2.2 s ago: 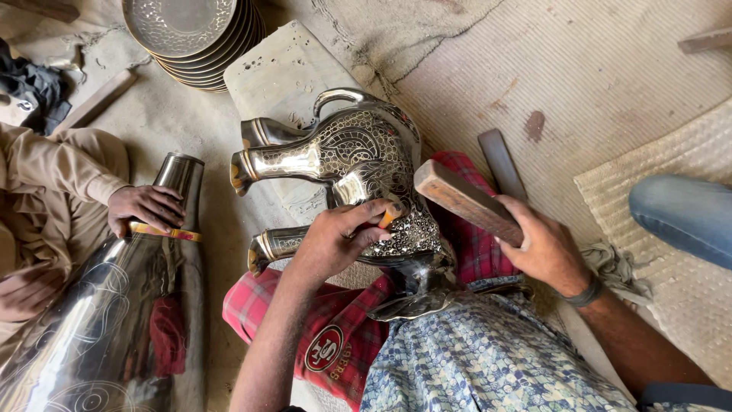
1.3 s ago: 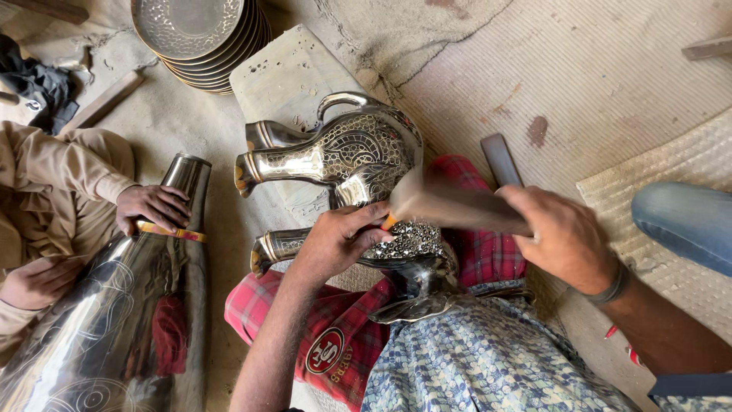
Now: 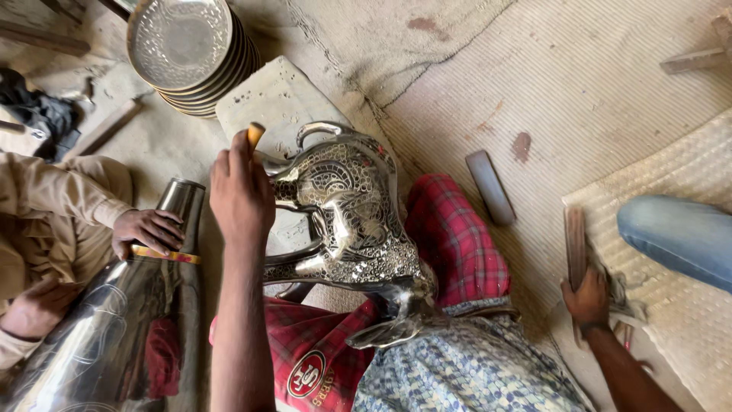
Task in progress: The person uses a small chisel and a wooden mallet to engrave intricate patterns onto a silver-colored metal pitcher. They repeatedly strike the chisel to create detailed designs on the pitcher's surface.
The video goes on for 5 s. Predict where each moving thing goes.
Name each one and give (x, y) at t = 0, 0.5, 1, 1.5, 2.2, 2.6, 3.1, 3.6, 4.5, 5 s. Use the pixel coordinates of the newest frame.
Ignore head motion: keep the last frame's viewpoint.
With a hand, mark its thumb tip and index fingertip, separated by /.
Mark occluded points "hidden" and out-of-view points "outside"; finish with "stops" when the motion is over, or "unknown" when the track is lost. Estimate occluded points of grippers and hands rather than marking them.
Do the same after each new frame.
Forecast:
engraved silver metal animal figure: (352, 220) (343, 226) (341, 213) (345, 197) (386, 176) (359, 174) (370, 206) (372, 208) (358, 191) (358, 191)
small orange-handled chisel: (253, 138) (232, 152) (230, 113) (234, 106) (254, 192) (236, 224) (245, 263) (283, 277) (389, 230) (389, 226)
wooden bar mallet: (576, 261) (596, 291) (570, 320) (570, 296) (585, 275) (585, 275) (585, 275) (600, 265) (537, 230) (496, 210)
left hand: (254, 157)/(243, 136) (234, 163)/(224, 145) (235, 133)/(223, 115) (244, 124)/(225, 107) (258, 205)/(247, 187) (252, 238)/(241, 223) (257, 273)/(242, 261) (302, 275)/(288, 264) (393, 246)/(385, 210) (395, 247)/(387, 210)
right hand: (557, 272)/(585, 251) (569, 289)/(606, 291) (543, 311)/(586, 308) (550, 291)/(574, 272) (533, 284)/(531, 267) (544, 205)/(541, 189) (544, 250)/(547, 231) (578, 238)/(602, 221) (536, 220)/(553, 191) (506, 223)/(499, 180)

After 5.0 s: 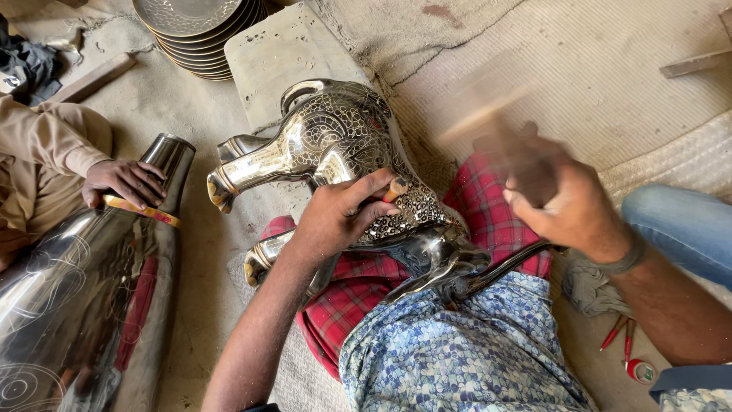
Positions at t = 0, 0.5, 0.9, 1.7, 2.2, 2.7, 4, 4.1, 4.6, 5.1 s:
small orange-handled chisel: (390, 192) (390, 193) (388, 194) (389, 197) (389, 199) (392, 199) (393, 205) stops
wooden bar mallet: (517, 154) (512, 167) (521, 153) (483, 191) (483, 193) (480, 197) (501, 182) (492, 193) (474, 195) (465, 194)
left hand: (393, 215)/(390, 175) (391, 214)/(392, 175) (389, 213)/(395, 175) (388, 215)/(398, 177) (388, 218)/(399, 179) (389, 218)/(404, 177) (390, 224)/(402, 186) stops
right hand: (505, 200)/(505, 153) (514, 204)/(523, 163) (517, 206)/(521, 151) (524, 222)/(532, 166) (526, 222)/(533, 169) (522, 224)/(529, 173) (518, 213)/(522, 171) (513, 213)/(524, 178) (509, 212)/(522, 168) (504, 211)/(512, 177)

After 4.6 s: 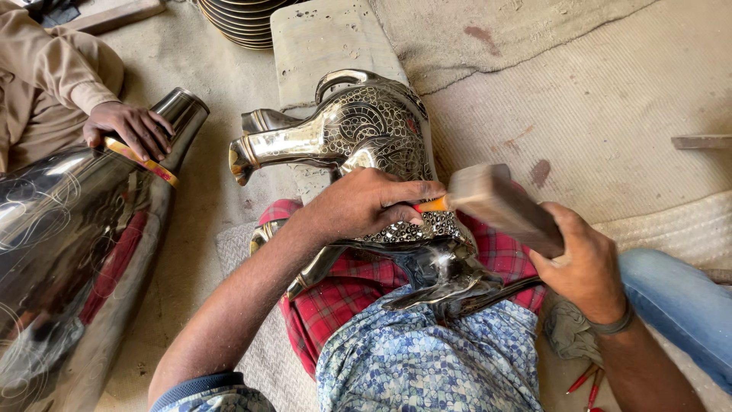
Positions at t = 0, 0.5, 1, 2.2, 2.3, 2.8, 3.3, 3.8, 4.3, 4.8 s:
small orange-handled chisel: (430, 206) (430, 205) (437, 206) (442, 212) (439, 212) (442, 215) (440, 217) (441, 222) (421, 183) (421, 211)
wooden bar mallet: (512, 212) (505, 209) (571, 191) (555, 198) (563, 209) (546, 210) (569, 220) (548, 225) (542, 208) (617, 191)
left hand: (422, 222)/(442, 190) (422, 219)/(446, 188) (424, 222)/(449, 190) (425, 229)/(458, 197) (425, 229)/(458, 198) (425, 233)/(460, 206) (422, 235)/(457, 207) (422, 236)/(461, 211) (420, 207)/(441, 180) (412, 231)/(434, 196)
right hand: (528, 240)/(551, 201) (521, 238)/(539, 207) (521, 233)/(529, 214) (525, 233)/(544, 211) (526, 235)/(544, 213) (534, 240)/(546, 229) (536, 242)/(550, 228) (542, 245)/(554, 233) (535, 246)/(558, 204) (539, 233)/(568, 195)

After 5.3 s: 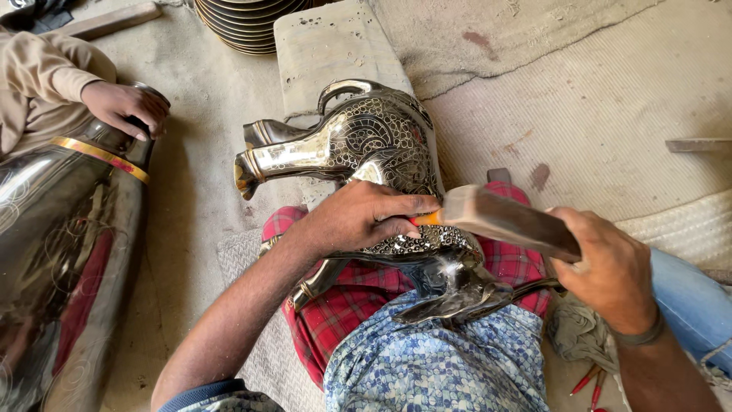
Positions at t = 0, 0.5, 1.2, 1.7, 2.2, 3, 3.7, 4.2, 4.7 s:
small orange-handled chisel: (426, 219) (427, 221) (427, 225) (429, 228) (433, 233) (434, 238) (325, 207) (336, 224) (343, 223)
wooden bar mallet: (517, 224) (527, 226) (523, 228) (574, 222) (530, 234) (518, 243) (485, 224) (475, 186) (429, 167)
left hand: (416, 234)/(437, 204) (416, 235)/(441, 207) (415, 242)/(442, 212) (415, 242)/(448, 215) (416, 251)/(451, 226) (414, 255)/(451, 231) (354, 213)/(316, 181) (361, 225)/(325, 217) (363, 220)/(340, 224)
right hand: (546, 252)/(562, 206) (552, 252)/(563, 220) (539, 263)/(552, 222) (537, 257)/(558, 217) (535, 258)/(552, 226) (534, 256)/(551, 230) (515, 252)/(517, 208) (501, 199)/(480, 150) (481, 161)/(415, 131)

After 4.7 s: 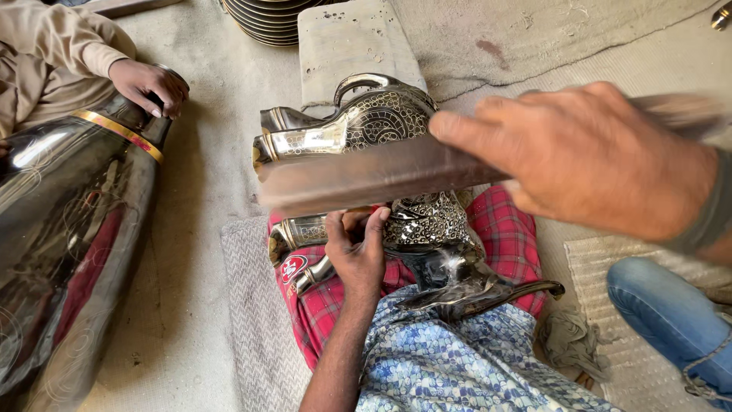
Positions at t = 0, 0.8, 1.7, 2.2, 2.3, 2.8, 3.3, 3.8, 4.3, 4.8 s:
small orange-handled chisel: (360, 214) hidden (364, 212) hidden hidden hidden hidden (393, 192) (379, 201) (374, 205)
wooden bar mallet: (457, 160) (473, 190) (523, 187) (527, 200) (496, 207) (531, 213) (489, 233) (483, 226) (516, 223) (506, 164)
left hand: (381, 213)/(358, 215) (381, 219)/(367, 211) (383, 216)/(357, 200) (386, 222)/(373, 210) (385, 225)/(379, 220) (385, 225)/(378, 217) (395, 231)/(385, 219) (398, 211)/(394, 178) (396, 219)/(379, 184) (385, 214)/(364, 185)
right hand: (509, 157)/(446, 124) (502, 201)/(459, 138) (549, 198)/(524, 151) (543, 204)/(512, 161) (557, 216)/(524, 168) (545, 210)/(530, 178) (529, 239)/(517, 188) (509, 266)/(518, 216) (534, 267)/(548, 215) (515, 169)/(482, 114)

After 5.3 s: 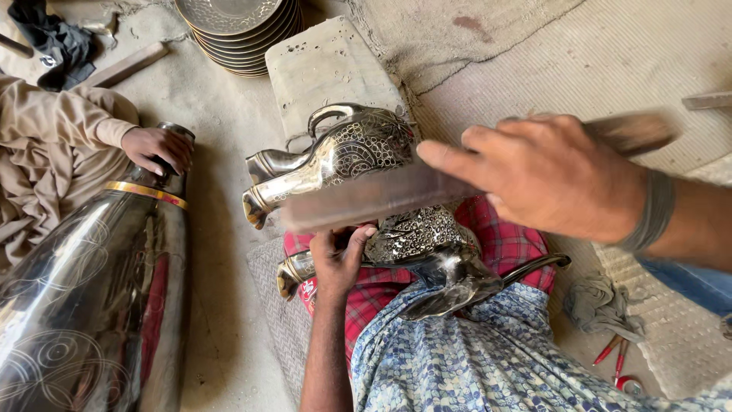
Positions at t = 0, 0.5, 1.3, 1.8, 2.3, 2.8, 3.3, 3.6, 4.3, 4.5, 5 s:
small orange-handled chisel: (356, 219) (355, 220) (357, 220) (360, 219) (360, 219) (363, 219) (363, 220) (371, 220) (392, 220) (389, 228) (394, 224)
wooden bar mallet: (452, 177) (416, 175) (420, 176) (424, 155) (429, 130) (432, 177) (448, 188) (485, 205) (493, 193) (503, 209) (498, 208)
left hand: (370, 226)/(355, 214) (369, 227)/(357, 226) (370, 229)/(353, 213) (371, 230)/(358, 213) (373, 232)/(366, 216) (374, 231)/(369, 220) (374, 232)/(373, 217) (372, 235)/(371, 218) (388, 236)/(396, 206) (392, 239)/(400, 208) (392, 239)/(404, 211)
right hand: (477, 181)/(425, 147) (476, 195)/(431, 143) (480, 172)/(435, 144) (491, 188)/(445, 148) (485, 191)/(456, 141) (493, 190)/(454, 151) (499, 206)/(474, 158) (503, 220)/(477, 173) (510, 231)/(509, 194) (529, 231)/(525, 182) (537, 233)/(530, 186)

